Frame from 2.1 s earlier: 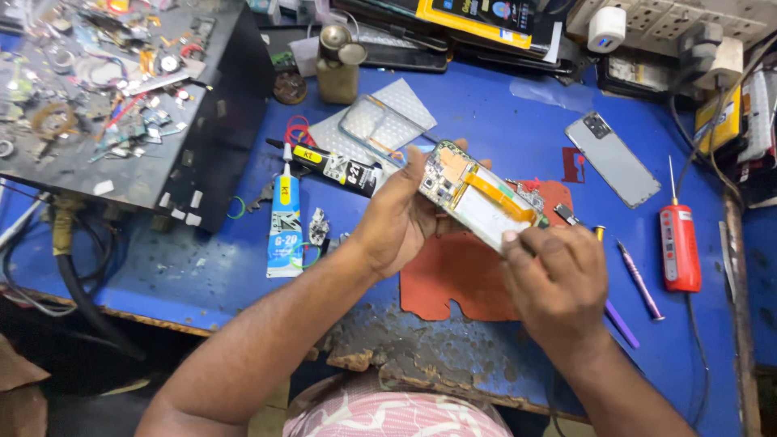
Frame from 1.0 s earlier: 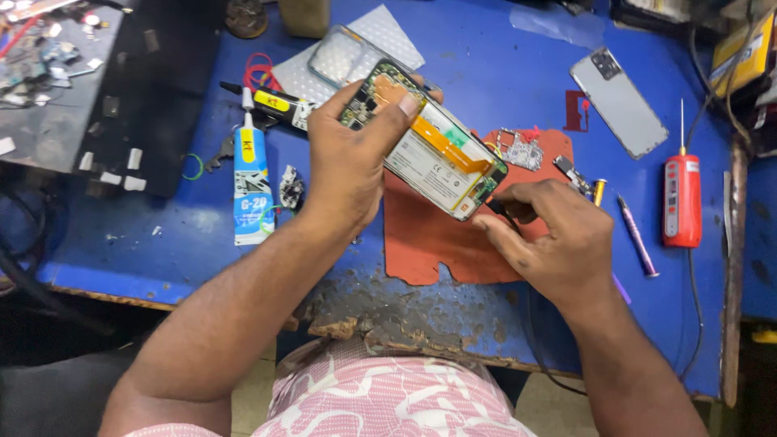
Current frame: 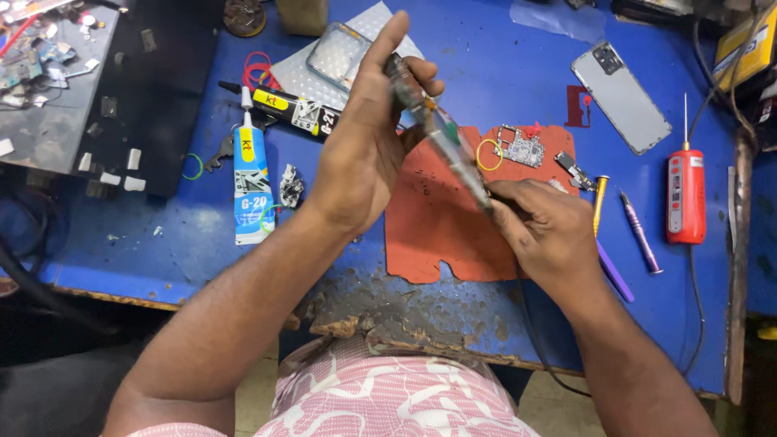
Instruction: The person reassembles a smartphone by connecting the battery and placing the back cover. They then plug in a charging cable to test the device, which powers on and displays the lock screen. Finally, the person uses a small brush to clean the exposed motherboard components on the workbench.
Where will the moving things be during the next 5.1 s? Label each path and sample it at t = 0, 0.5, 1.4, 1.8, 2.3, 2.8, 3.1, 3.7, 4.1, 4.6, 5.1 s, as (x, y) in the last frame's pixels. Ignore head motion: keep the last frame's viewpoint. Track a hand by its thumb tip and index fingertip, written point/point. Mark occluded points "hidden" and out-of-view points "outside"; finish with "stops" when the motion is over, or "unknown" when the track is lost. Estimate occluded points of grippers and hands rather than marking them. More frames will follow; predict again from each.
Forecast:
smartphone with open back: (439, 131) (460, 119) (376, 90) (382, 102) (395, 115) (400, 115) (409, 116) stops
black charging cable: (528, 322) (516, 309) (509, 327) (502, 320) (503, 316) (503, 313) (501, 312) (489, 310) stops
left hand: (383, 92)/(397, 28) (432, 117)/(418, 36) (289, 55)/(397, 29) (287, 59)/(410, 34) (308, 67)/(407, 51) (316, 73)/(416, 57) (324, 73)/(428, 58) (328, 67)/(433, 49) (329, 67)/(434, 52) (329, 73)/(436, 55) (328, 76)/(437, 54)
right hand: (491, 207)/(492, 194) (489, 205)/(475, 207) (453, 222)/(441, 229) (461, 223)/(436, 212) (451, 229)/(453, 220) (454, 220)/(454, 212) (453, 218)/(456, 213) (455, 217)/(455, 191) (457, 218)/(454, 192) (457, 219)/(453, 196) (453, 224)/(450, 203)

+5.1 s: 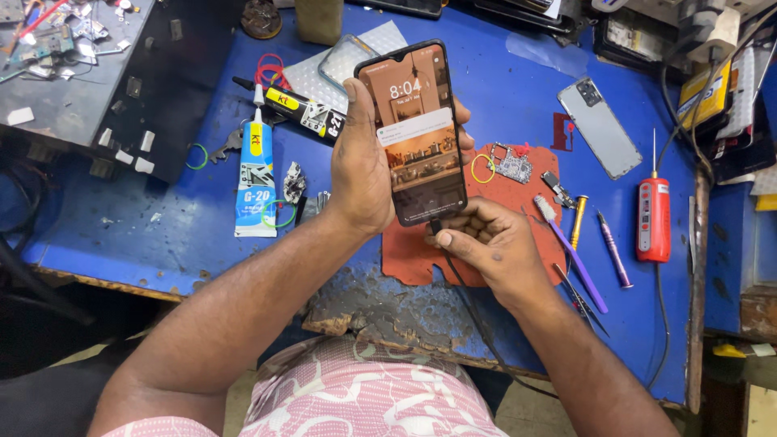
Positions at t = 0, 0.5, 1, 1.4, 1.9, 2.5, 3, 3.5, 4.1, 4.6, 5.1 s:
smartphone with open back: (413, 134) (414, 136) (415, 136) (416, 139) (417, 136) (389, 112) (400, 132) (404, 134) (411, 138) stops
left hand: (343, 87)/(441, 77) (346, 87)/(443, 82) (349, 88)/(443, 83) (348, 90)/(443, 85) (345, 92)/(444, 82) (305, 70)/(411, 60) (326, 80)/(423, 80) (335, 90)/(424, 79) (343, 95)/(434, 87) stops
right hand: (443, 236)/(441, 216) (442, 237)/(439, 219) (440, 238)/(437, 220) (439, 239)/(437, 222) (440, 233)/(433, 233) (442, 241)/(434, 223) (434, 239)/(433, 227) (433, 234)/(437, 227) (433, 243)/(436, 226) (451, 231)/(444, 217) (450, 232)/(443, 218)

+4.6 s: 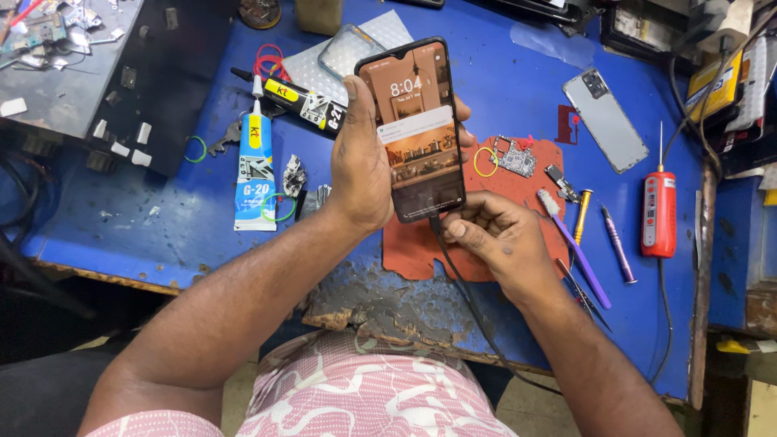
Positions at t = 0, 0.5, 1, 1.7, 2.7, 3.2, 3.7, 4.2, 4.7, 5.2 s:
smartphone with open back: (413, 131) (413, 131) (414, 130) (414, 132) (412, 128) (427, 152) (444, 206) stops
black charging cable: (475, 316) (474, 316) (475, 316) (474, 318) (480, 324) (490, 326) (507, 339) stops
left hand: (344, 83)/(440, 74) (347, 84)/(441, 75) (348, 85)/(442, 76) (347, 84)/(443, 77) (334, 78)/(438, 90) (364, 76)/(460, 106) (406, 124)/(484, 170) (411, 127)/(481, 183) (413, 130)/(477, 181) (409, 131)/(474, 177)
right hand: (454, 225)/(447, 211) (453, 226)/(446, 212) (449, 228)/(444, 213) (441, 235)/(438, 222) (437, 234)/(436, 236) (489, 204)/(491, 187) (498, 223)/(495, 213) (485, 237)/(484, 235) (483, 235)/(485, 237) (481, 232)/(482, 235)

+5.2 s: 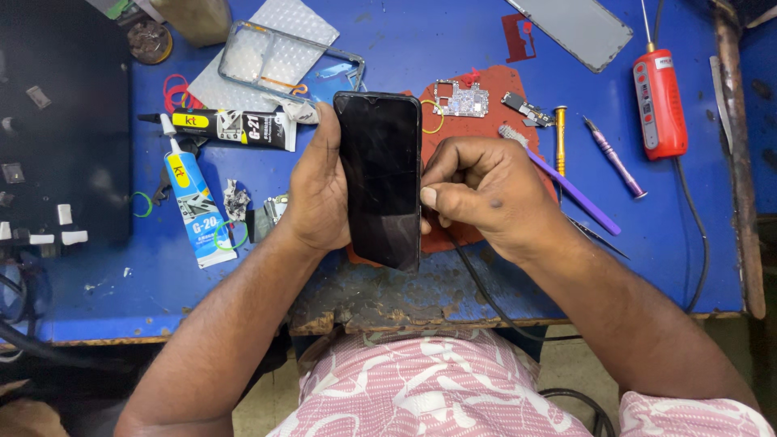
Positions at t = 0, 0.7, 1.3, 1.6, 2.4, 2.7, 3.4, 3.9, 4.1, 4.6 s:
smartphone with open back: (380, 180) (382, 179) (364, 144) (372, 132) (109, 279) (19, 317) hidden hidden hidden hidden
black charging cable: (490, 301) (491, 303) (483, 300) (480, 311) (483, 296) (483, 296) (483, 296) (513, 294) (515, 295) (548, 295)
small phone motherboard: (465, 101) (465, 101) (465, 101) (465, 101) (465, 101) (465, 101) (465, 101) (465, 101) (465, 101) (469, 117)
left hand: (311, 108)/(408, 132) (311, 107)/(411, 134) (278, 93)/(371, 78) (286, 98)/(369, 79) (156, 315)/(56, 225) (73, 337)/outside (68, 327)/(5, 316) (111, 311)/(67, 290) (104, 324)/(61, 299) (321, 278)/(315, 231)
right hand: (426, 194)/(430, 196) (428, 193)/(429, 194) (434, 168)/(425, 155) (413, 172)/(415, 136) (181, 289)/(97, 274) (328, 131)/(290, 99) (529, 135)/(525, 112) (448, 208)/(434, 172) (467, 214)/(451, 181) (486, 156)/(485, 108)

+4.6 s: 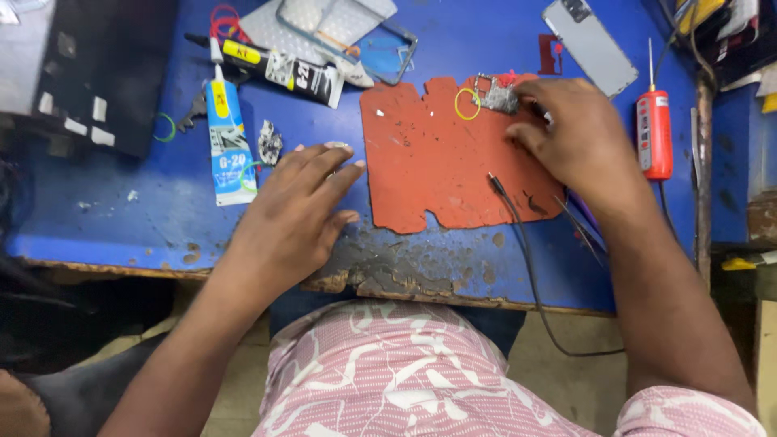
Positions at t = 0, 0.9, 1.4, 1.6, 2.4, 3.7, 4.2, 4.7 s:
small phone motherboard: (499, 97) (548, 75) (454, 164) (455, 158) (456, 173) (455, 173) (456, 172) (448, 171)
purple toothbrush: (580, 209) (580, 209) (579, 173) (564, 162) (511, 170) (522, 148) (507, 162) (502, 166)
left hand: (349, 219)/(356, 169) (462, 97)/(496, 36) (432, 164)/(445, 147) (415, 160)/(454, 135) (430, 181)/(438, 148) (425, 191)/(435, 156) (421, 190)/(440, 155) (419, 186)/(437, 157)
right hand: (509, 135)/(518, 89) (566, 100)/(584, 65) (561, 158)/(579, 141) (571, 169)/(579, 155) (497, 183)/(491, 163) (490, 170)/(492, 156) (480, 185)/(479, 168) (474, 187)/(472, 172)

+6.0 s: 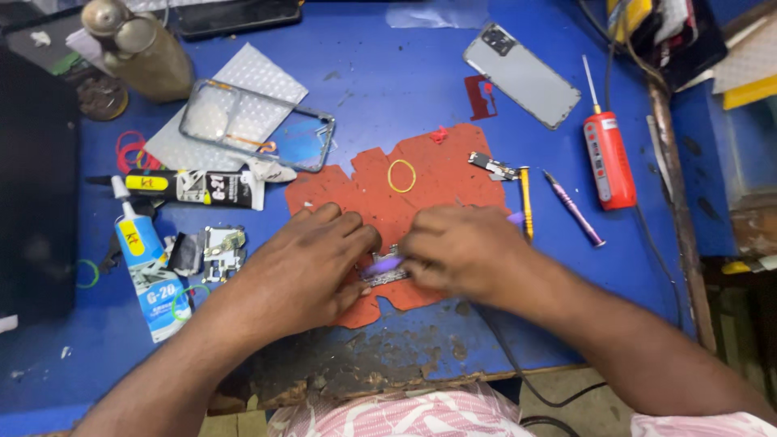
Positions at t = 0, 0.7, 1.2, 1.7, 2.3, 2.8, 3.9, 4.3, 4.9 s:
purple toothbrush: (442, 244) (487, 218) (465, 233) (450, 240) (458, 241) (461, 233) (453, 236) (447, 241) (442, 253)
left hand: (354, 289)/(368, 254) (356, 290)/(369, 251) (359, 293)/(370, 253) (353, 284)/(365, 250) (348, 281)/(365, 253) (357, 270)/(366, 253) (358, 268)/(370, 249) (361, 276)/(363, 255) (353, 289)/(370, 250)
right hand: (413, 271)/(412, 254) (483, 247)/(466, 217) (466, 244)/(445, 231) (438, 259)/(431, 250) (451, 259)/(430, 260) (448, 246)/(431, 248) (448, 252)/(417, 249) (448, 260)/(414, 252) (441, 274)/(417, 268)

